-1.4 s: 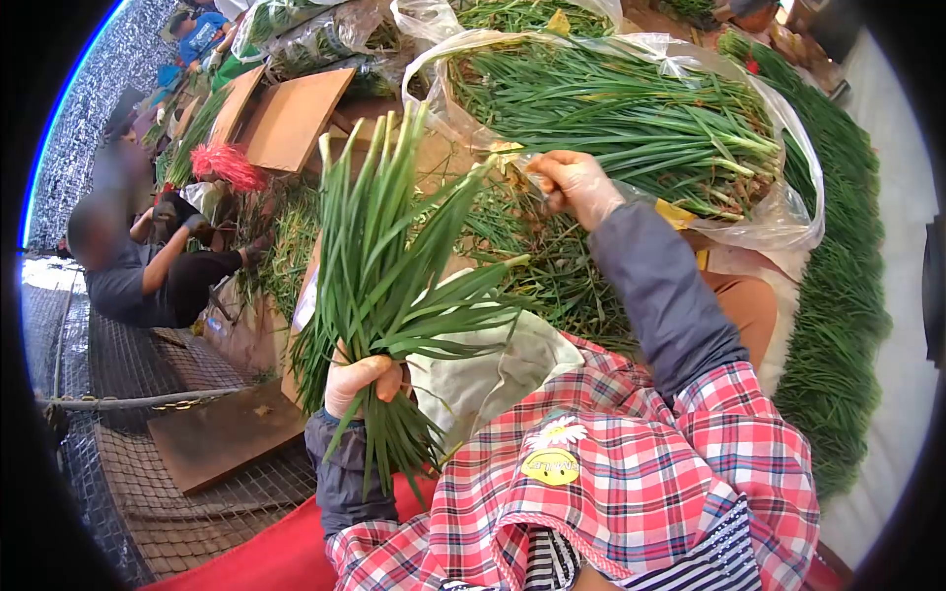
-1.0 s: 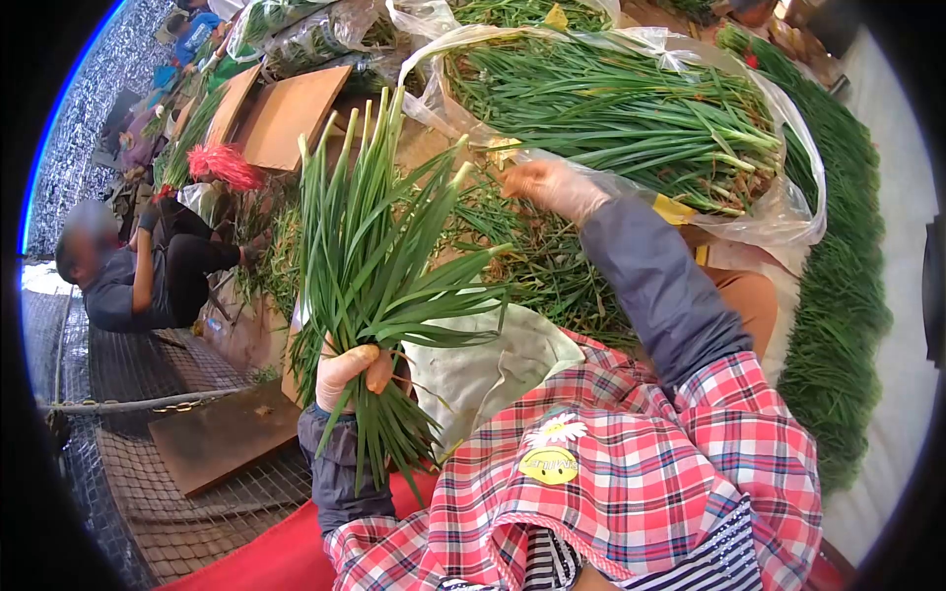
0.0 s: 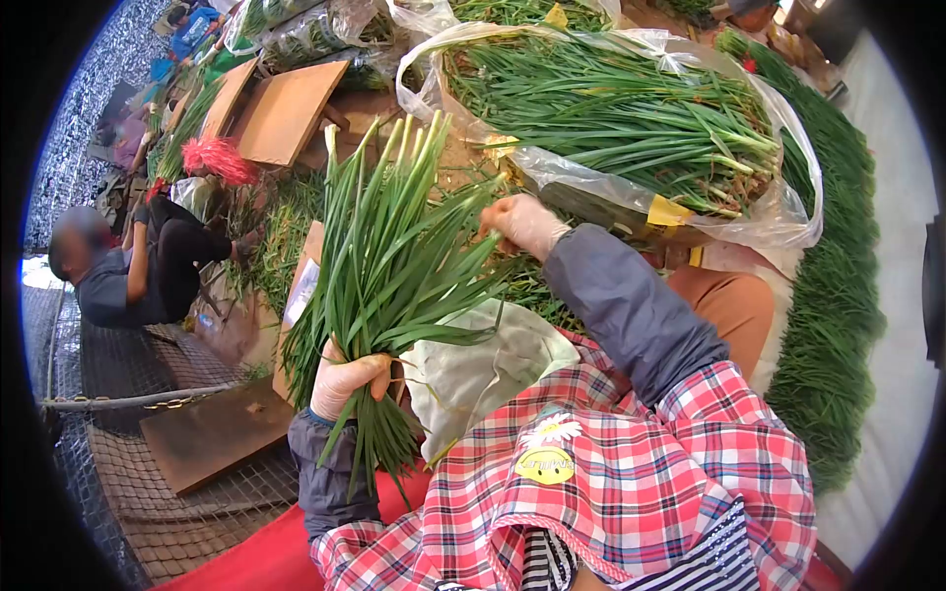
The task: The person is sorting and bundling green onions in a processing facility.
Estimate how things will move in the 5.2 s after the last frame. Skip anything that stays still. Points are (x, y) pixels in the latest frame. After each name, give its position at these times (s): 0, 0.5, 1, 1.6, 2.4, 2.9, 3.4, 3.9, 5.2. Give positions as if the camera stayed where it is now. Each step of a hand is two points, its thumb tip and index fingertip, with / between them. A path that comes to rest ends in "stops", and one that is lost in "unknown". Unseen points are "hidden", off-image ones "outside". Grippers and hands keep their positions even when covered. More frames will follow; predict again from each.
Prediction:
bunch of green onions: (377, 288) (358, 287) (366, 258) (515, 205) (550, 293) (550, 334) (550, 346) (550, 343) (564, 333)
left hand: (379, 363)/(383, 331) (359, 346)/(362, 320) (378, 326)/(379, 295) (529, 311)/(500, 236) (449, 277)/(475, 219) (489, 275)/(517, 226) (509, 288)/(530, 239) (510, 286)/(527, 262) (522, 277)/(530, 247)
right hand: (482, 209)/(485, 226) (503, 273)/(490, 255) (490, 360)/(469, 345) (501, 179)/(481, 166) (545, 291)/(509, 300) (553, 270)/(525, 233) (530, 197)/(532, 202) (511, 260)/(518, 255) (532, 259)/(524, 244)

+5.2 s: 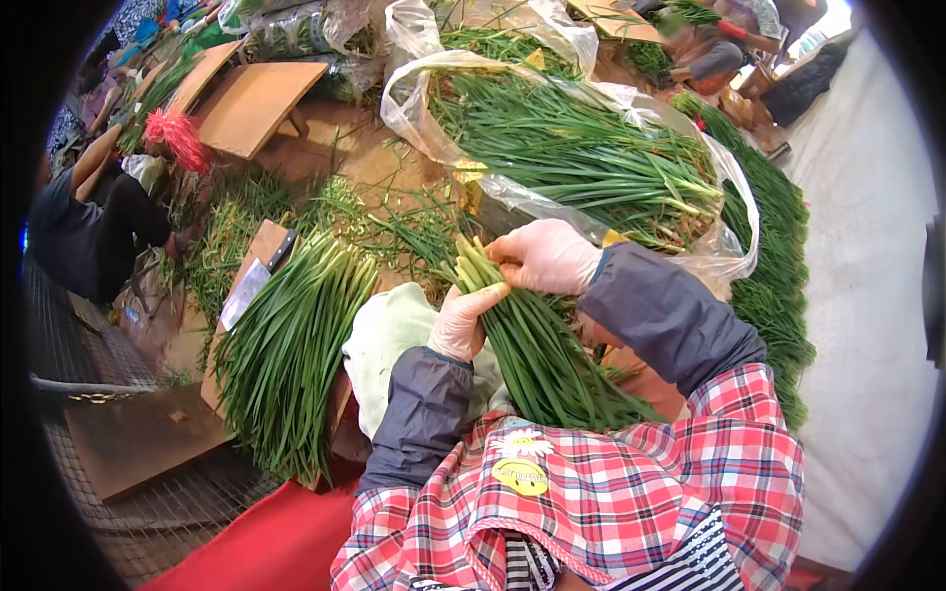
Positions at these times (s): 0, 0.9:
bunch of green onions: (532, 343) (552, 367)
right hand: (506, 272)/(497, 259) (416, 281)/(393, 259)

